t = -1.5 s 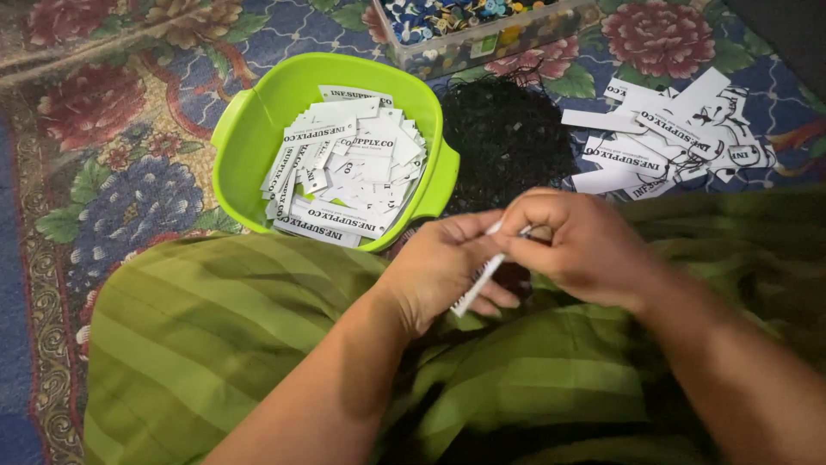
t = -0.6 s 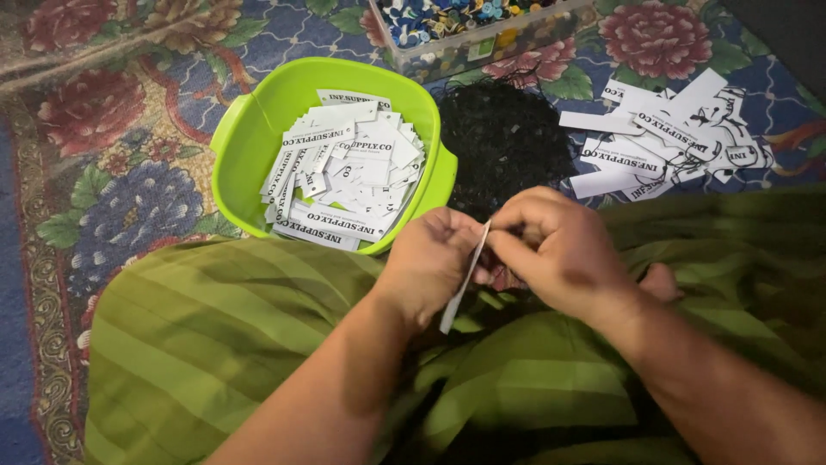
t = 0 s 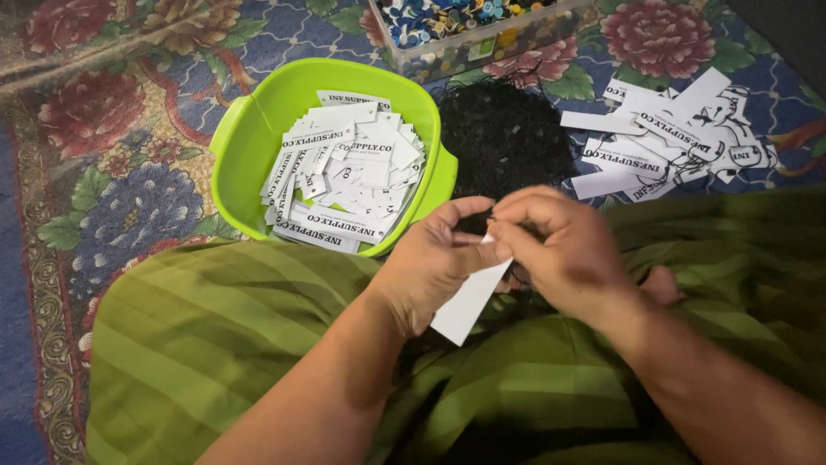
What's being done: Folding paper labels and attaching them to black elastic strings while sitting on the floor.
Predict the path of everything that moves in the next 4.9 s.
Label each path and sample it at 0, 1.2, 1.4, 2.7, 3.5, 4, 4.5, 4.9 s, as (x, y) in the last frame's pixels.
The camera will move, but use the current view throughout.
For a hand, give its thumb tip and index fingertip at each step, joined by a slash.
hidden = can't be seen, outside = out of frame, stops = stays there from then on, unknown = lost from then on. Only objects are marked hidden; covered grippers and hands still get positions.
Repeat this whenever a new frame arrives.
white paper label: (470, 294) (468, 260) (467, 259) (480, 282) (467, 270) stops
left hand: (510, 250)/(488, 208) (468, 216)/(483, 227) (458, 210)/(476, 219) (485, 213)/(488, 214) (467, 215)/(485, 209) (474, 216)/(482, 234) (477, 203)/(491, 220) (484, 219)/(488, 230)

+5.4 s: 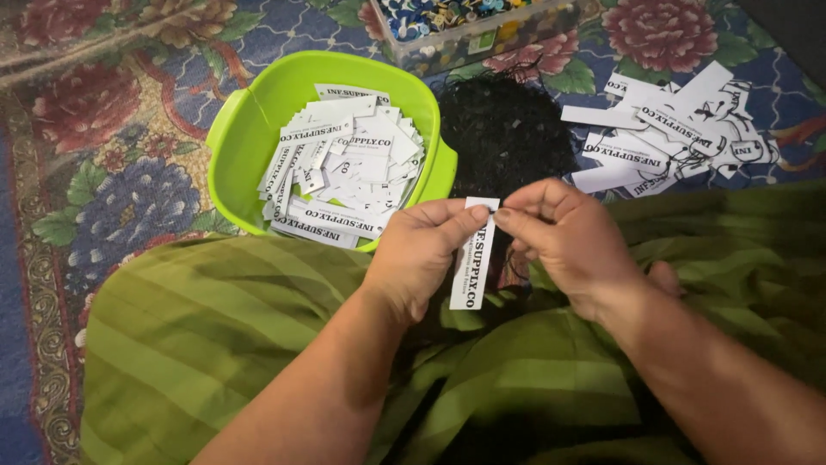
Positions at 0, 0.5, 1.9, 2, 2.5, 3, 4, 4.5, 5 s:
white paper label: (474, 254) (566, 171) (654, 134) stops
white paper label: hidden hidden hidden hidden (459, 209) (468, 289) (469, 285) (474, 284) (467, 276)
left hand: (485, 212)/(483, 213) (386, 144)/(385, 135) (352, 207)/(350, 213) (339, 175)/(345, 178) (453, 172)/(459, 170) (492, 237)/(492, 245) (491, 231)/(495, 246) (500, 239)/(495, 254) (492, 213)/(484, 228)
right hand: (502, 217)/(504, 211) (621, 167)/(607, 164) (514, 232)/(516, 232) (517, 226)/(512, 223) (510, 207)/(494, 207) (498, 229)/(498, 231) (536, 191)/(517, 196) (508, 253)/(473, 232) (527, 212)/(521, 216)

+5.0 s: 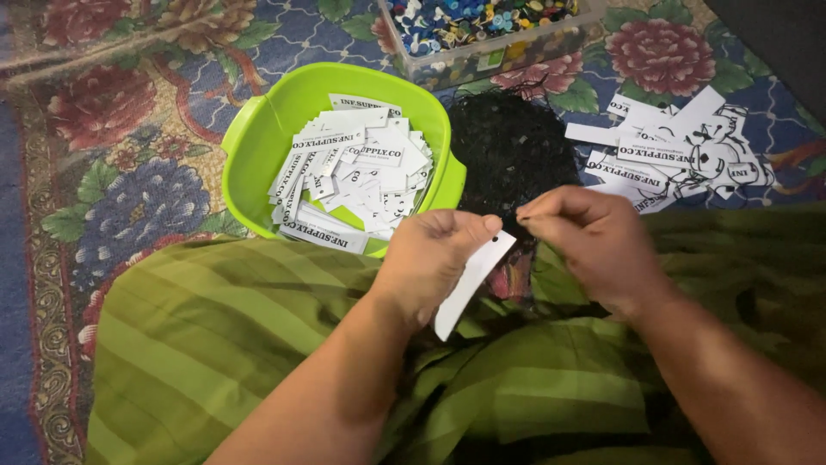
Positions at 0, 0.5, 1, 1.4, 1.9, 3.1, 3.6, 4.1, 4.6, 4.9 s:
white paper label: (472, 283) (461, 294) (459, 281) (457, 271) (482, 291) (497, 240) (483, 259) (482, 260) (477, 260) (470, 258)
black elastic string: (514, 217) hidden hidden hidden hidden hidden (500, 223) (496, 238) (496, 226) (489, 226)
left hand: (499, 223)/(489, 237) (491, 226)/(494, 229) (471, 235)/(491, 235) (474, 236)/(481, 215) (528, 275)/(494, 209) (510, 230)/(522, 247) (479, 213)/(497, 226) (493, 227)/(503, 244) (478, 217)/(490, 219) (502, 226)/(502, 252)
right hand: (532, 223)/(526, 227) (492, 244)/(500, 271) (505, 245)/(506, 258) (499, 251)/(499, 262) (493, 233)/(493, 241) (513, 247)/(510, 257) (523, 233)/(511, 233) (516, 242)/(503, 242) (509, 233)/(503, 239) (482, 243)/(479, 249)

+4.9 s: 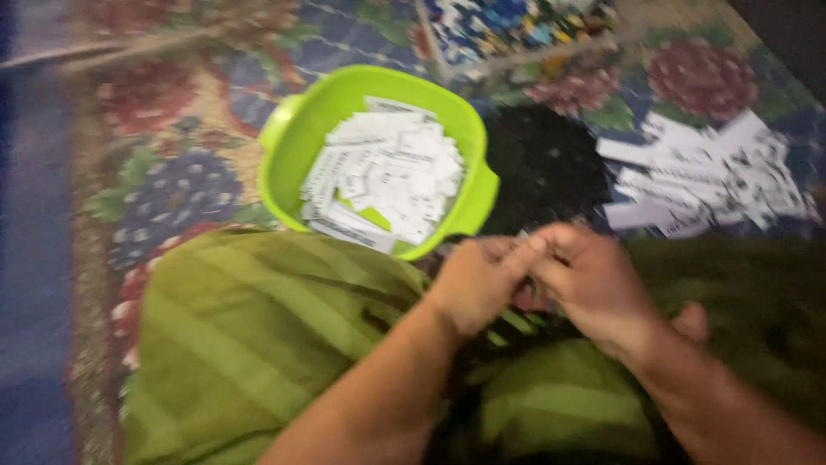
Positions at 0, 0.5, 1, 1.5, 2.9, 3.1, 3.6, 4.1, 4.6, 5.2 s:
white paper label: (506, 271) (489, 269) (500, 289) (503, 281) (513, 280) (579, 220) (686, 140) stops
black elastic string: (525, 239) (513, 239) (521, 234) (523, 243) (534, 240) (618, 197) hidden hidden hidden hidden
black elastic string: hidden hidden hidden hidden hidden hidden hidden hidden (538, 231) (525, 243)
left hand: (539, 240)/(535, 265) (489, 228)/(502, 245) (528, 241)/(525, 276) (519, 238)/(521, 236) (511, 235)/(516, 235) (446, 173)/(452, 159) (416, 232)/(408, 195) (409, 216)/(407, 218) (411, 218)/(421, 214) (412, 187)/(405, 149)
right hand: (518, 256)/(513, 262) (526, 249)/(524, 248) (534, 245)/(523, 246) (530, 250)/(528, 253) (540, 249)/(540, 253) (628, 204)/(616, 202) (637, 215)/(638, 200) (548, 254)/(546, 242) (545, 227)/(541, 230) (537, 237)/(527, 242)

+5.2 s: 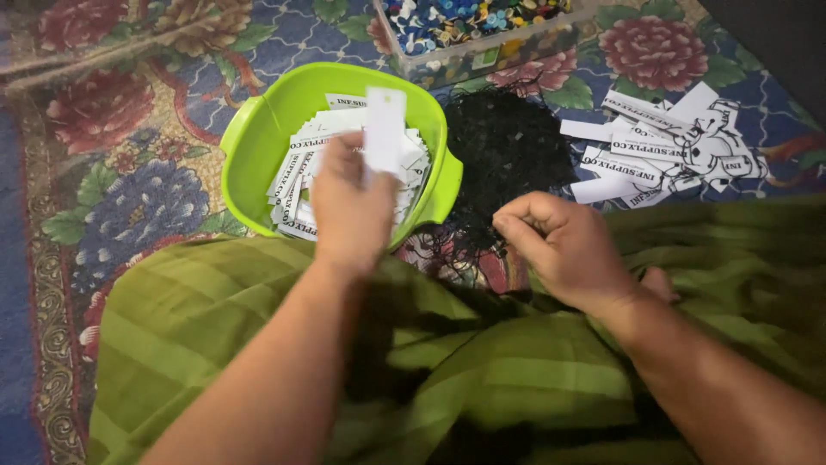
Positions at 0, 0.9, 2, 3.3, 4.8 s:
white paper label: (383, 134) (462, 222) (498, 239) (483, 273) (476, 253)
black elastic string: (496, 229) (556, 216) (514, 217) (494, 238) (492, 210)
left hand: (379, 180)/(371, 142) (464, 229)/(466, 235) (489, 264)/(504, 225) (481, 222)/(486, 240) (489, 229)/(491, 218)
right hand: (507, 222)/(497, 228) (620, 189)/(608, 189) (517, 229)/(524, 229) (504, 235)/(502, 250) (524, 205)/(529, 167)

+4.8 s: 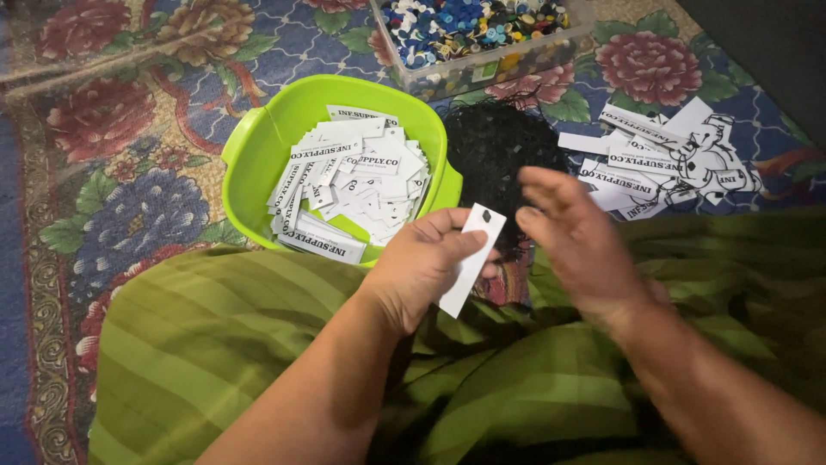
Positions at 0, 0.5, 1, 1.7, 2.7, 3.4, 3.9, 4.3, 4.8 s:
white paper label: (471, 261) (454, 251) (476, 233) (487, 256) (505, 271) (473, 274) (487, 269) (468, 239) (474, 230)
black elastic string: (487, 217) (467, 213) (486, 227) (499, 221) (499, 224) (480, 231) (501, 226) (476, 221) (484, 218)
left hand: (484, 236)/(486, 225) (455, 222)/(457, 219) (480, 231)/(475, 214) (483, 236)/(483, 227) (499, 242)/(491, 237) (497, 241)/(484, 229) (499, 234)/(479, 220) (466, 227)/(462, 229) (490, 241)/(474, 208)
right hand: (518, 212)/(522, 174) (495, 245)/(486, 245) (495, 246)/(483, 248) (507, 224)/(500, 224) (509, 218)/(505, 224) (494, 236)/(489, 242) (494, 237)/(491, 237) (494, 239)/(490, 247) (492, 230)/(485, 238)

